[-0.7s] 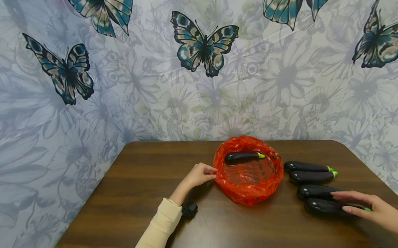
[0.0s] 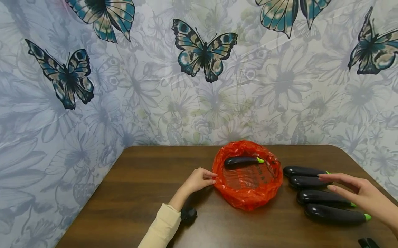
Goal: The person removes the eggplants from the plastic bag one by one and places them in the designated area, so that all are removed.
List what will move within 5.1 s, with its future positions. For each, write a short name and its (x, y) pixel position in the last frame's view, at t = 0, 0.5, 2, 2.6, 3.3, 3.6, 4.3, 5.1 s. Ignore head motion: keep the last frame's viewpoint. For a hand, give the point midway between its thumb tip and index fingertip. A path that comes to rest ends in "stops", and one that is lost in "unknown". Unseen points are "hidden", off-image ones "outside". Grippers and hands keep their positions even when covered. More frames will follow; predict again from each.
dark purple eggplant: (243, 162) (243, 162) (237, 166) (238, 163) (250, 159) (268, 155) (303, 155) (301, 158)
right hand: (327, 183) (261, 158) (238, 165) (239, 164) (252, 160) (271, 156) (305, 155) (304, 158)

